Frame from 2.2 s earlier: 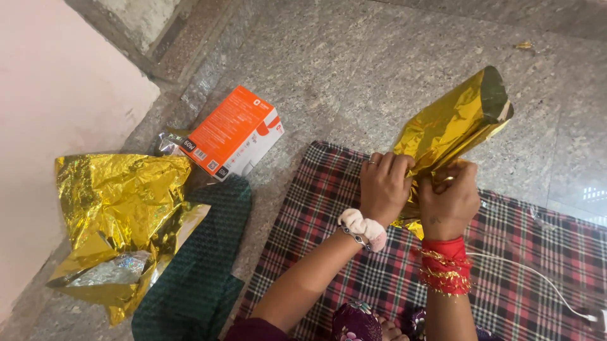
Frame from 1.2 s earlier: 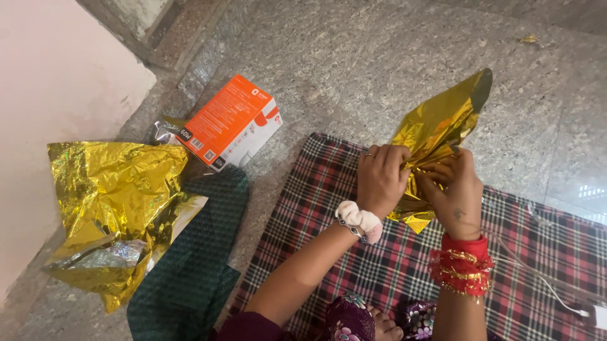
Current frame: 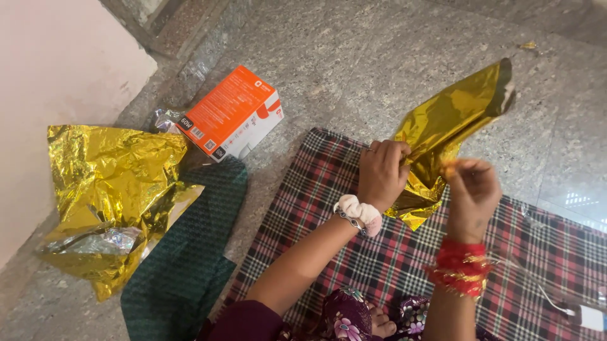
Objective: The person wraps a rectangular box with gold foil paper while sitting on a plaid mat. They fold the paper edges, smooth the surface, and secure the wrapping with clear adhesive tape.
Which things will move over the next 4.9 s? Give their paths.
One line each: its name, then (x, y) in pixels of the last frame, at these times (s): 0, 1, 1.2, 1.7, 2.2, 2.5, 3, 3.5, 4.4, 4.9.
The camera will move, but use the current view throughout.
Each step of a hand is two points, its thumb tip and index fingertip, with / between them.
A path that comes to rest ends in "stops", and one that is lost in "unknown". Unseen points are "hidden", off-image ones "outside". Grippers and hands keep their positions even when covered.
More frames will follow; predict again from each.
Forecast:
left hand: (406, 163)/(405, 151) (414, 164)/(405, 154) (417, 165)/(407, 158) (416, 172)/(409, 163) (416, 175)/(413, 163) (418, 175)/(414, 164) (419, 174)/(410, 158) (414, 168)/(406, 149) (414, 165)/(407, 159) (415, 163)/(409, 155)
right hand: (450, 169)/(460, 161) (423, 166)/(439, 150) (424, 166)/(438, 151) (425, 163)/(441, 154) (425, 159)/(441, 154) (426, 159)/(440, 154) (440, 157)/(444, 148) (420, 171)/(457, 151) (445, 149)/(470, 140) (439, 153)/(472, 145)

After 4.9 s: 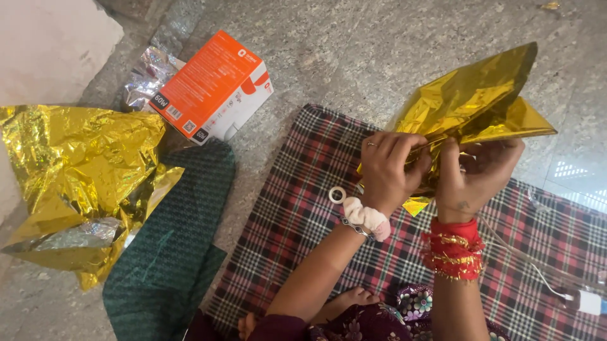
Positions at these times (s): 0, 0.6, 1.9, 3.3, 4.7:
box wrapped in gold foil: (446, 123) (443, 125) (434, 133) (435, 133) (420, 141)
left hand: (425, 151)/(420, 142) (425, 147)/(416, 141) (425, 150)/(411, 123) (426, 165)/(431, 149) (425, 176)/(433, 156)
right hand: (452, 139)/(489, 130) (451, 153)/(485, 124) (459, 162)/(450, 152) (450, 154)/(450, 142) (458, 139)/(464, 137)

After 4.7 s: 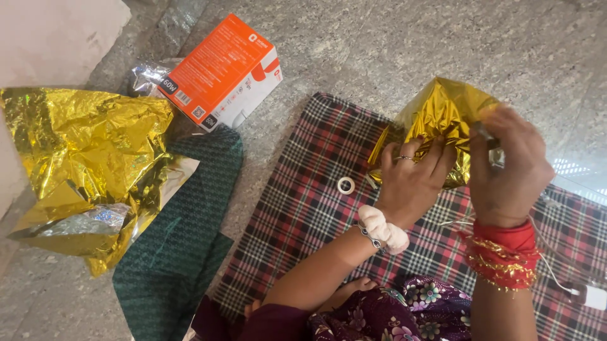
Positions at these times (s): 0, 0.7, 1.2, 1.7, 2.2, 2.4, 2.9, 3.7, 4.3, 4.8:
left hand: (440, 166)/(450, 145) (441, 169)/(444, 155) (441, 177)/(443, 151) (435, 178)/(444, 158) (422, 178)/(439, 155) (419, 179)/(434, 163) (420, 176)/(433, 164) stops
right hand: (480, 129)/(488, 126) (462, 166)/(456, 149) (455, 175)/(452, 152) (437, 182)/(439, 158) (438, 178)/(432, 164) (441, 178)/(433, 167) (471, 191)/(480, 174) (469, 172)/(451, 157) (469, 173)/(447, 161) (465, 179)/(451, 166)

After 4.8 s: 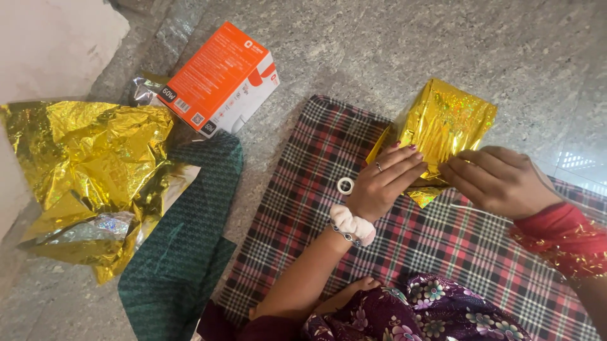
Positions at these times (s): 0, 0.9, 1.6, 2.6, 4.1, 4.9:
right hand: (462, 178)/(447, 166) (446, 177)/(441, 168) (437, 181)/(433, 178) (499, 133)/(467, 120) (481, 152)/(457, 135) (468, 175)/(445, 164)

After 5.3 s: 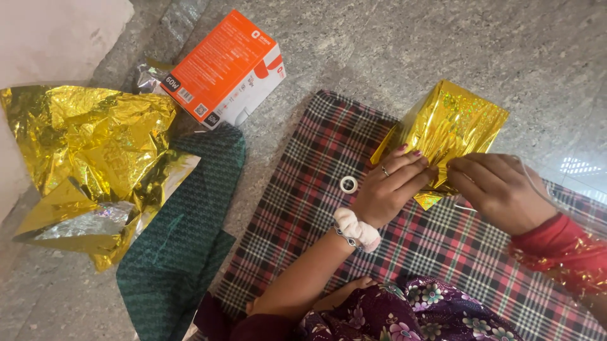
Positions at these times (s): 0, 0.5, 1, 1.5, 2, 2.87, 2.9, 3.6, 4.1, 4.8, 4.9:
box wrapped in gold foil: (443, 135) (443, 136) (444, 137) (446, 138) (447, 140) (452, 143) (453, 144) (454, 179) stops
left hand: (422, 182)/(433, 170) (423, 182)/(432, 170) (422, 183)/(434, 169) (422, 183)/(435, 166) (419, 187)/(431, 176) (428, 179)/(442, 168) (429, 177)/(444, 167) (461, 165)/(465, 164) (453, 174)/(473, 158) (446, 193)/(463, 170) (444, 198)/(460, 175)
right hand: (462, 184)/(454, 172) (449, 174)/(447, 172) (444, 184)/(447, 177) (435, 189)/(440, 183) (433, 193)/(443, 184) (455, 182)/(448, 175) (457, 180)/(450, 174) (478, 176)/(486, 167) (476, 173)/(479, 171) (464, 176)/(473, 176) (463, 179)/(475, 180)

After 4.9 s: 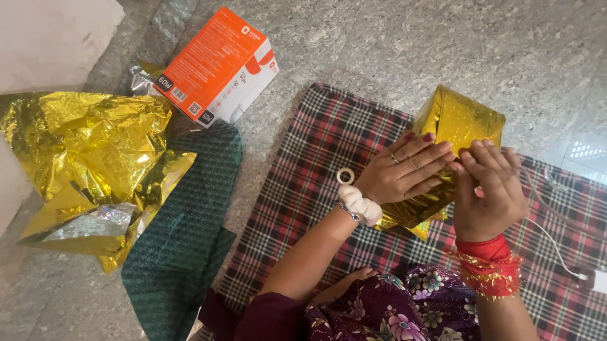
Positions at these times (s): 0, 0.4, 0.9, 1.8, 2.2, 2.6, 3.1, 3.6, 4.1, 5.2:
box wrapped in gold foil: (442, 161) (438, 156) (435, 159) (423, 156) (425, 157) (424, 156) (426, 158) (437, 159) stops
small roll of clear tape: (345, 176) (345, 176) (345, 176) (343, 173) (347, 174) (350, 173) (357, 177) (416, 170) (425, 190) (417, 171)
left hand: (437, 179)/(451, 156) (428, 168)/(439, 148) (433, 167)/(444, 145) (350, 187)/(343, 171) (359, 178)/(347, 161) (354, 171)/(351, 165) (356, 169)/(356, 164) (415, 163)/(417, 152) (423, 173)/(426, 164) (429, 155)/(424, 146)
right hand: (455, 159)/(466, 159) (450, 151)/(463, 153) (453, 141)/(448, 134) (456, 145)/(448, 135) (453, 146)/(445, 136) (452, 145)/(444, 135) (452, 145)/(443, 135) (452, 151)/(441, 140) (438, 157)/(435, 144) (442, 159)/(449, 143)

